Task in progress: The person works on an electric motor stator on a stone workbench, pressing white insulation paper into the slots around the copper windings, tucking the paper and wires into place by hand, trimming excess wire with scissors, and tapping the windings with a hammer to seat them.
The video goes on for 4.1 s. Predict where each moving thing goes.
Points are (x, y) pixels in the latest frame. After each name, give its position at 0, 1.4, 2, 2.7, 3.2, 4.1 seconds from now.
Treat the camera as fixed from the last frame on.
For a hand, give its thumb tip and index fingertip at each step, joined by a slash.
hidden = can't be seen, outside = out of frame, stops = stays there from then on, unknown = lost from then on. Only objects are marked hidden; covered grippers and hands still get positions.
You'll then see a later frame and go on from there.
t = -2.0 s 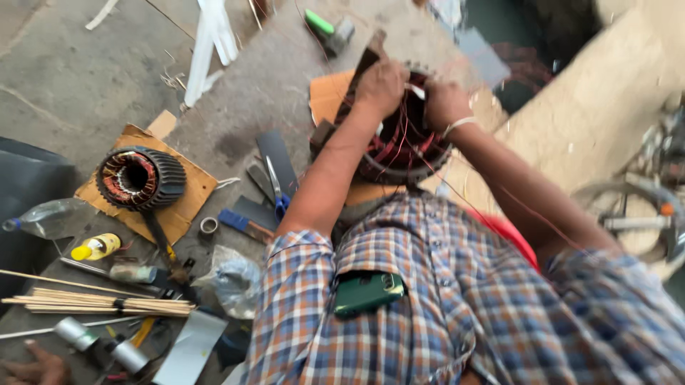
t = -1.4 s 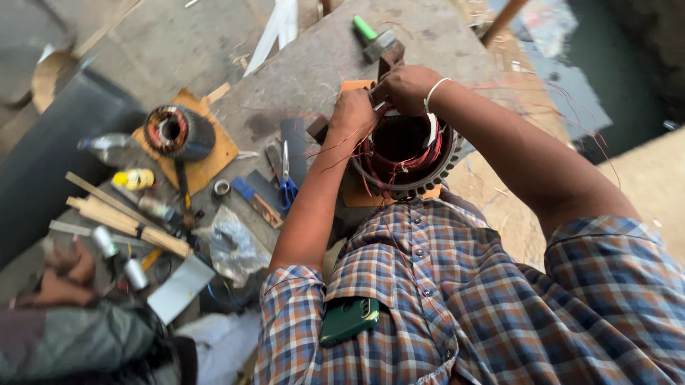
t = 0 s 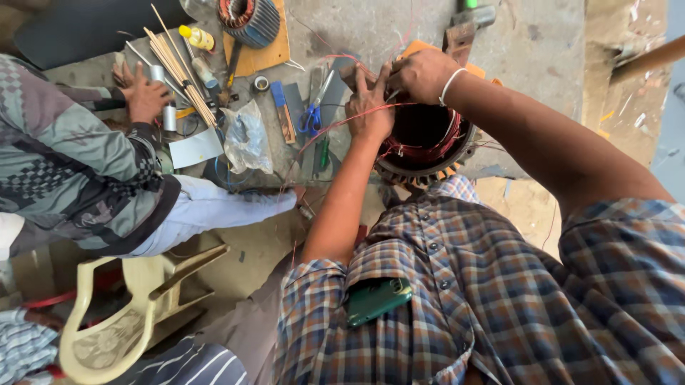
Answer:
large finned motor stator with copper windings: (421, 134) (426, 125) (430, 123) (416, 112) (413, 121) (413, 121)
white insulation paper strip: (449, 130) (451, 87) (449, 87) (421, 85) stops
blue-handled scissors: (315, 107) (315, 107) (315, 107) (315, 107) (307, 100) (267, 103)
left hand: (390, 105)/(387, 60) (455, 75)/(465, 72) (443, 76)/(446, 78) (312, 159)/(318, 152) (337, 123)/(315, 89) (325, 107)/(324, 89)
right hand: (406, 89)/(395, 90) (470, 103)/(485, 117) (486, 111)/(493, 120) (480, 122)/(486, 128) (496, 138)/(505, 138) (512, 197)/(527, 191)

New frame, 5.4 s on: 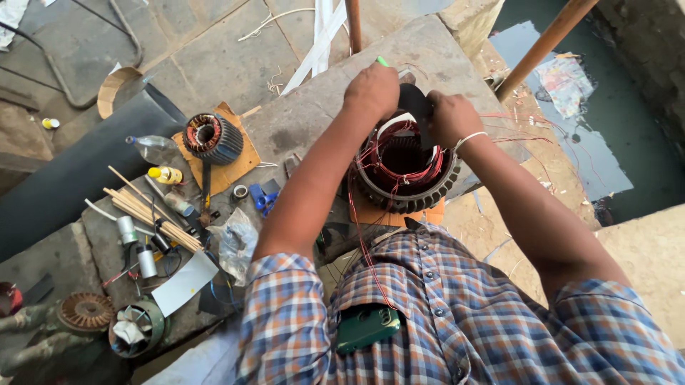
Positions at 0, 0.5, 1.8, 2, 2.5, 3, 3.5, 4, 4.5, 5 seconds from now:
dark grey insulation paper strip: (417, 107) (423, 110) (418, 117) (429, 122) (440, 130) (405, 121) (377, 128) hidden hidden hidden
left hand: (385, 88)/(385, 87) (398, 97)/(408, 94) (400, 113)/(405, 113) (411, 106)/(416, 107) (420, 112)/(425, 115) (397, 120)/(402, 116) (371, 128)/(368, 125) (359, 129)/(360, 129) (360, 120)/(360, 121) (362, 120)/(363, 123)
right hand: (425, 116)/(430, 108) (441, 127)/(445, 123) (438, 118)/(437, 118) (446, 127)/(449, 122) (451, 146)/(460, 142) (413, 119)/(410, 111) (383, 126)/(374, 124) (370, 125)/(372, 122) (373, 125)/(372, 118) (369, 128)/(364, 124)

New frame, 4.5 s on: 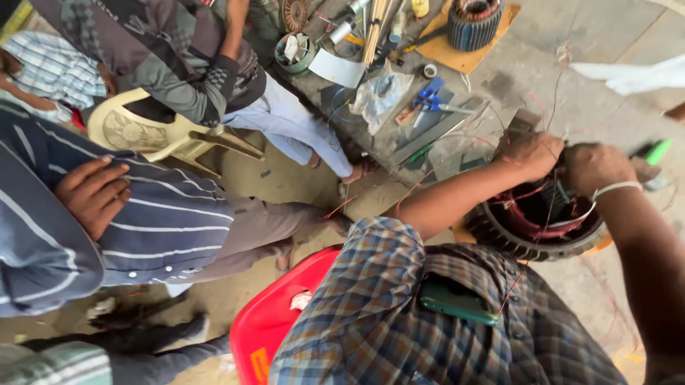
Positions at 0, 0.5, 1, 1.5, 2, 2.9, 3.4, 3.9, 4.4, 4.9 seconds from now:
large finned motor stator with copper windings: (541, 209) (539, 209) (535, 211) (536, 214) (539, 219) (518, 239) (515, 240) (515, 245) (516, 240) (512, 235)
white insulation paper strip: hidden hidden hidden (635, 160) (595, 139) (587, 178) (579, 195) (575, 192) (579, 187) hidden
left hand: (563, 145)/(562, 147) (565, 148)/(561, 152) (536, 153)/(534, 158) (544, 168)/(549, 164) (569, 176)/(574, 181) (579, 231)/(577, 246) (581, 250)/(577, 258) (581, 239)/(579, 248) (577, 238)/(575, 253) (580, 255)/(579, 260)
right hand: (563, 170)/(572, 167) (557, 166)/(561, 160) (567, 167)/(568, 167) (577, 180)/(574, 181) (595, 215)/(600, 219) (554, 270)/(561, 274) (553, 280)/(559, 282) (547, 280)/(556, 288) (544, 276)/(555, 281) (544, 270)/(549, 275)

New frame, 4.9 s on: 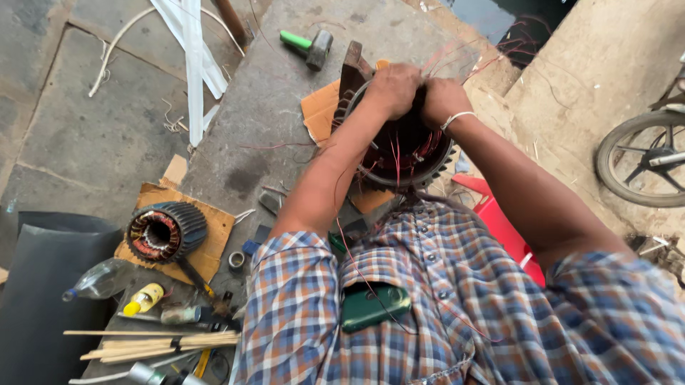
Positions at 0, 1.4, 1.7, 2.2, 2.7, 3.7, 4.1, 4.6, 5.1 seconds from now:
large finned motor stator with copper windings: (398, 134) (385, 133) (388, 126) (381, 133) (389, 133) (396, 128) (396, 135) (389, 137) (397, 125)
white insulation paper strip: hidden hidden (386, 84) hidden hidden hidden hidden hidden (361, 99)
left hand: (414, 78)/(417, 77) (358, 90)/(351, 50) (367, 82)/(376, 66) (394, 73)/(391, 77) (408, 68)/(410, 69) (407, 68)/(414, 69) (399, 78)/(407, 75) (394, 76)/(397, 74) (363, 113)/(347, 113)
right hand: (425, 102)/(426, 96) (370, 87)/(363, 66) (405, 105)/(404, 84) (410, 87)/(406, 85) (415, 87)/(416, 86) (426, 90)/(423, 86) (419, 93)/(418, 91) (413, 97)/(409, 92) (371, 96)/(352, 92)

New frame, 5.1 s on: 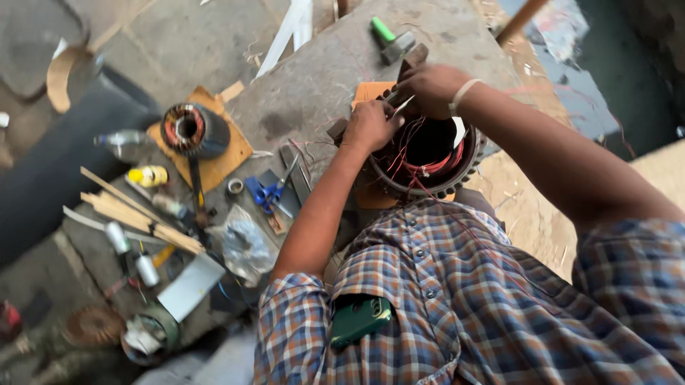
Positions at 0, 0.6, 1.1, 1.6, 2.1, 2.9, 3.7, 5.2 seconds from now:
large finned motor stator with copper windings: (426, 144) (399, 154) (397, 141) (425, 129) (410, 138) (410, 138) (423, 148) (428, 135)
white insulation paper strip: (405, 105) (425, 135) (368, 126) outside (382, 185) (245, 214) (246, 221) (246, 221)
left hand: (401, 119)/(388, 112) (360, 145)/(356, 145) (367, 135)/(345, 128) (466, 123)/(418, 97) (361, 200)/(345, 192) (265, 211)/(246, 222) (447, 100)/(465, 92) (283, 192)/(281, 189)
right hand: (414, 106)/(400, 95) (371, 124)/(367, 126) (374, 119)/(364, 116) outside (442, 149)/(421, 119) (579, 130)/(584, 121) (464, 129)/(472, 125) (456, 166)/(459, 159)

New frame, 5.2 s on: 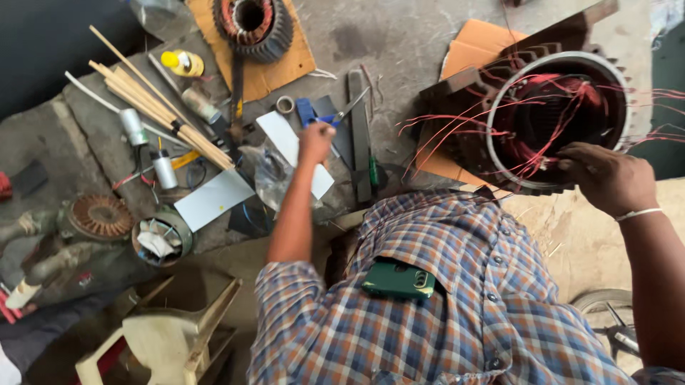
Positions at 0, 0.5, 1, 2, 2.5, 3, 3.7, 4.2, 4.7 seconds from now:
large finned motor stator with copper windings: (554, 120) (543, 121) (543, 121) (528, 112) (530, 110) (536, 113) (519, 108) stops
blue-handled scissors: (334, 119) (317, 113) (623, 253) outside (628, 42) (595, 52) (579, 30) (554, 32) (547, 27)
left hand: (333, 125)/(331, 120) (322, 110)/(314, 103) (592, 240)/(599, 221) (511, 141)/(511, 115) (538, 119)/(509, 90) (513, 114)/(501, 101) (492, 99)/(494, 84) (493, 115)/(492, 85) (501, 125)/(496, 109)
right hand: (561, 163)/(566, 155) (572, 182)/(570, 157) (610, 227)/(582, 213) outside (666, 64)/(664, 30) (635, 61)/(624, 37) (616, 23)/(604, 2) (593, 8)/outside outside

